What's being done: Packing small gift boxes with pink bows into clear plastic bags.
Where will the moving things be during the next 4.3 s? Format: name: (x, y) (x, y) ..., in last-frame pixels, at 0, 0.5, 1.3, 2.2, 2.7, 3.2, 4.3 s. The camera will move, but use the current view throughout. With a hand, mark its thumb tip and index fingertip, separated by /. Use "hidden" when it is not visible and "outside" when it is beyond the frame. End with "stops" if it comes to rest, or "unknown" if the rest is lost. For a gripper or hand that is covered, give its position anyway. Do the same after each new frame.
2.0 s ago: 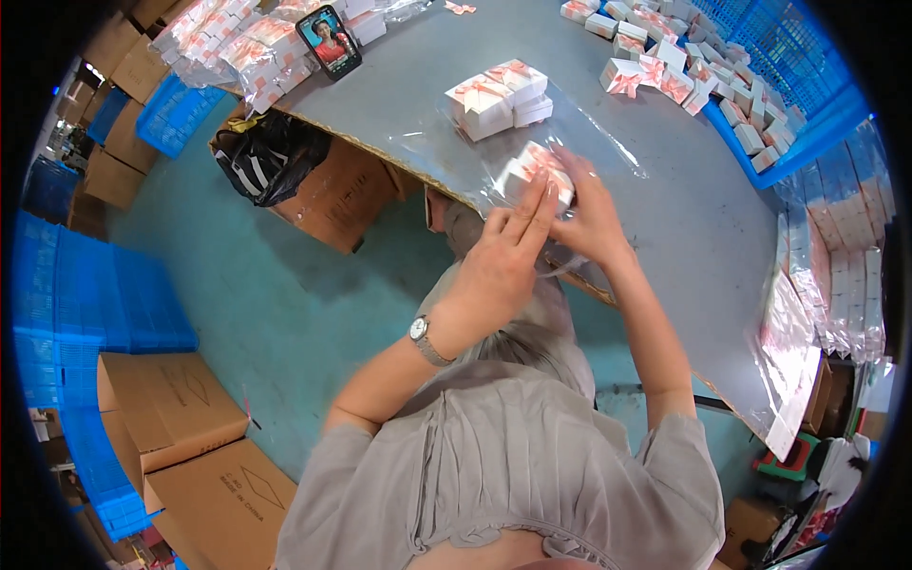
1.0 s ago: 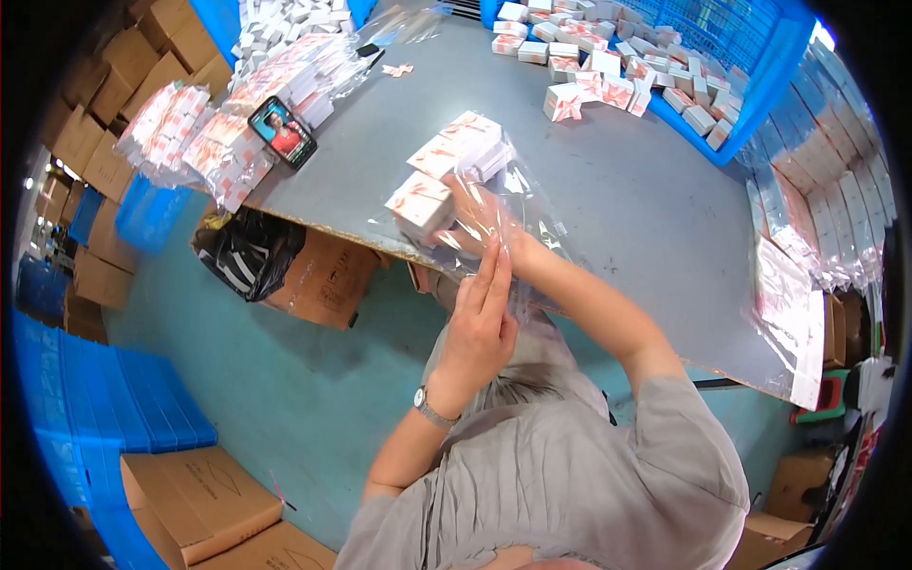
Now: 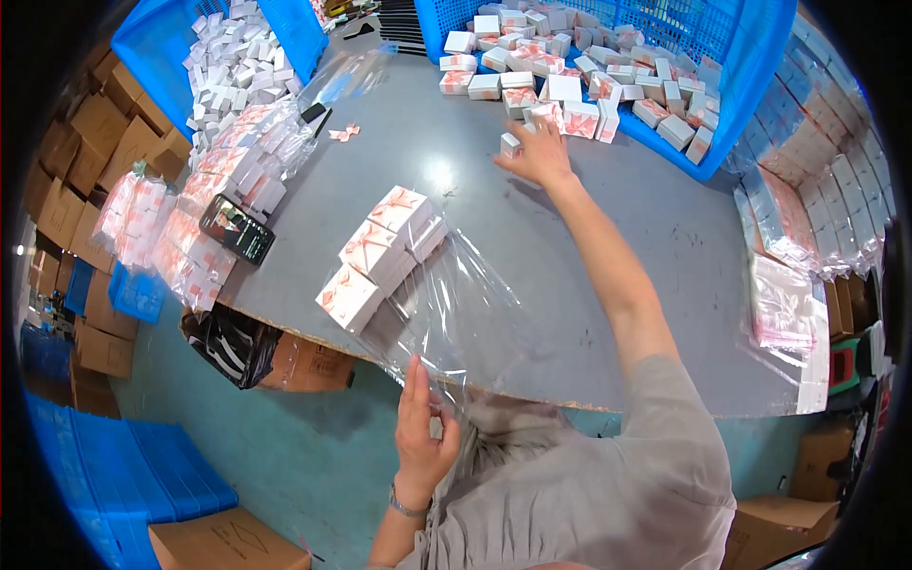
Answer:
clear plastic bag: (435, 299) (408, 294) (408, 305) (413, 331) (421, 319) (415, 310) (418, 301)
white gift box with pink bow: (519, 142) (552, 206) (577, 227) (507, 350) (448, 251) (434, 258) (434, 258)
white gift box with pink bow: (546, 118) (531, 122) (567, 209) (497, 344) (436, 239) (413, 235) (413, 235)
white gift box with pink bow: hidden hidden hidden hidden (554, 152) (554, 152) (527, 161)
left hand: (441, 413)/(418, 364) (434, 419)/(415, 367) (443, 409)/(423, 358) (436, 403)/(423, 337) (465, 401)/(460, 342) (458, 397)/(453, 337) (468, 396)/(458, 350)
right hand: (503, 155)/(514, 125) (518, 126)/(549, 111) (571, 211)/(565, 169) (506, 355)/(483, 304) (449, 268)/(443, 221) (461, 284)/(464, 252) (535, 175)/(548, 156)

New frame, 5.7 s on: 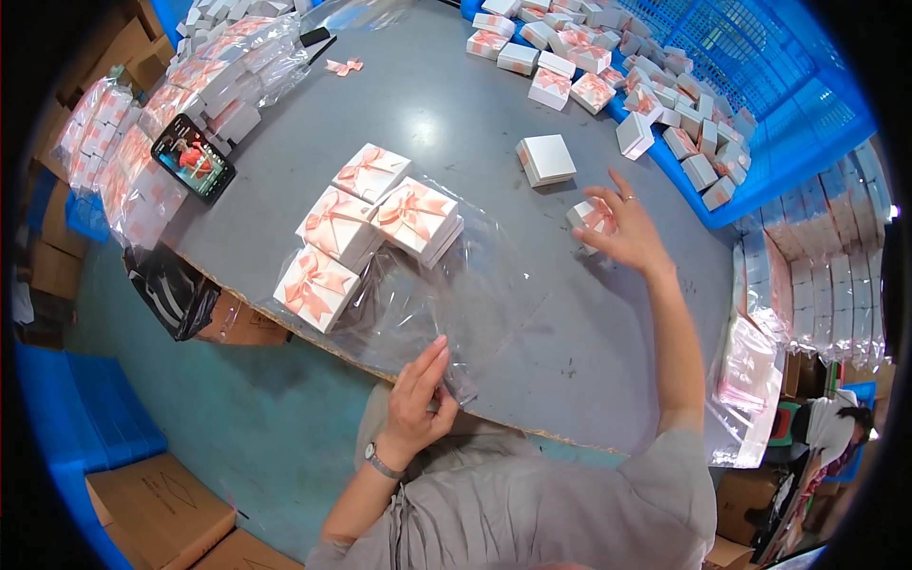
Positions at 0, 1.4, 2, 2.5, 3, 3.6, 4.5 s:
clear plastic bag: (413, 285) (421, 281) (399, 316) (416, 309) (426, 293) (429, 292) (437, 290)
white gift box with pink bow: (546, 160) (546, 160) (576, 219) (395, 273) (408, 290) stops
white gift box with pink bow: (593, 221) (551, 172) (598, 196) (397, 256) (383, 258) stops
white gift box with pink bow: (634, 135) (634, 135) (634, 135) (634, 135) (634, 135) (549, 207) (543, 170)
left hand: (438, 385)/(445, 348) (449, 398)/(457, 348) (443, 407)/(443, 350) (451, 410)/(465, 353) (418, 384)/(415, 345) (414, 390)/(421, 361) (427, 383)/(434, 356)
right hand: (586, 243)/(587, 195) (573, 190)/(567, 142) (586, 223)/(600, 178) (397, 294)/(421, 227) (521, 366)/(492, 334) (571, 219)/(543, 188) (598, 207)/(605, 188)

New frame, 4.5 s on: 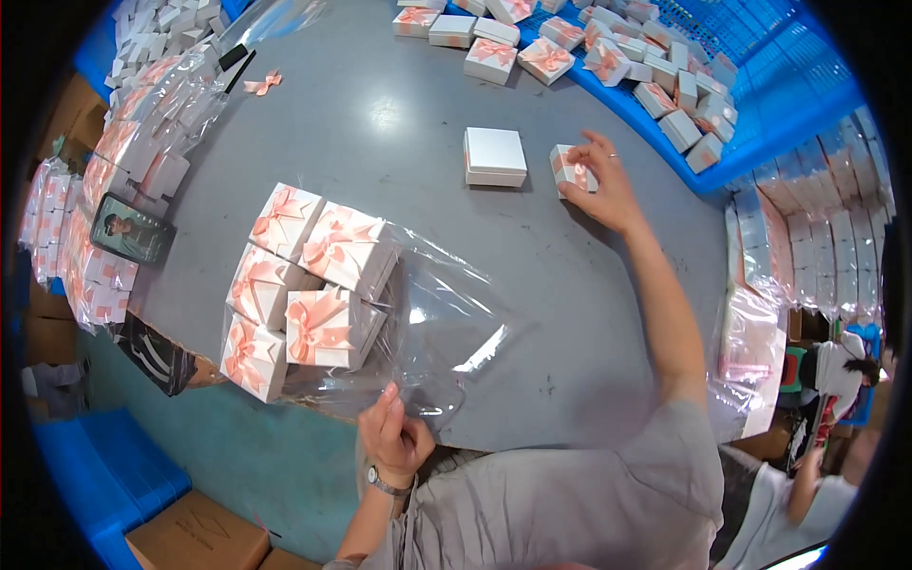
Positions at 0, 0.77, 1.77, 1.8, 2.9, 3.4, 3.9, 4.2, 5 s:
clear plastic bag: (392, 321) (362, 376) (339, 403) (345, 397) (364, 313) (370, 313) (368, 306) (364, 319) (347, 391)
white gift box with pink bow: (494, 157) (533, 202) (327, 414) (327, 414) hidden hidden hidden hidden hidden
white gift box with pink bow: (573, 170) (558, 186) (296, 378) stops
white gift box with pink bow: (489, 60) (489, 60) (489, 60) (489, 60) (481, 147) (507, 200) (507, 200) (507, 200) (394, 284)
white gift box with pink bow: (546, 60) (546, 60) (546, 60) (546, 60) (546, 60) (529, 69) (509, 166) (520, 159) (393, 281)
left hand: (402, 415)/(398, 398) (411, 456)/(386, 431) (401, 458)/(386, 439) (403, 458)/(389, 438) (388, 403)/(390, 379) (386, 400)/(388, 375) (387, 392)/(389, 367) (385, 387)/(387, 361) (406, 451)/(398, 426)
right hand: (564, 190)/(569, 166) (553, 213)/(570, 154) (400, 403)/(366, 371) (408, 404)/(371, 375) (474, 128)/(478, 114) (514, 77)/(542, 58) (523, 196)/(499, 139) (497, 166)/(548, 125) (401, 301)/(399, 237)

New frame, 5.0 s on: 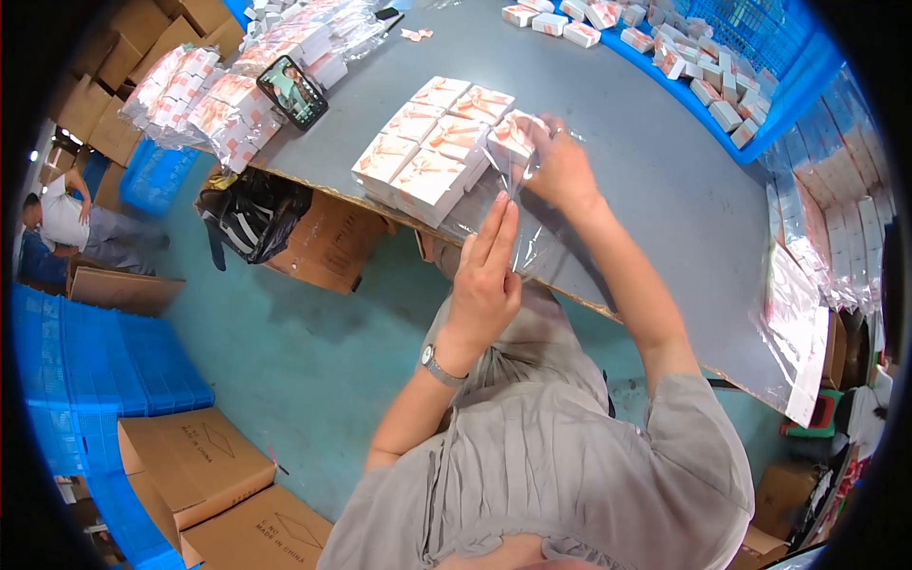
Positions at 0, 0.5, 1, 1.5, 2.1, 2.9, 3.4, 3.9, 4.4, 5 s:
clear plastic bag: (477, 178) (499, 166) (493, 190) (496, 191) (496, 179) (496, 184) (484, 190) (475, 176) (489, 174) (485, 170)
white gift box with pink bow: (724, 115) (724, 115) (720, 115) (682, 132) (658, 159) (604, 217) (594, 246) (496, 228) (498, 215) hidden
white gift box with pink bow: hidden hidden (702, 95) (702, 95) (635, 83) (609, 205) (618, 230) (502, 197) (492, 195) (501, 184)
left hand: (500, 269)/(512, 203) (491, 273)/(511, 217) (489, 249)/(497, 212) (486, 243)/(495, 205) (491, 239)/(505, 198) (492, 260)/(493, 203) (496, 277)/(505, 213) (504, 279)/(515, 216) stops
right hand: (514, 166)/(521, 119) (544, 180)/(539, 162) (703, 123)/(727, 109) (659, 167)/(661, 146) (629, 87)/(651, 71) (612, 241)/(602, 190) (622, 266)/(612, 213) (509, 227)/(503, 174) (518, 235)/(530, 217) (504, 216)/(528, 165)

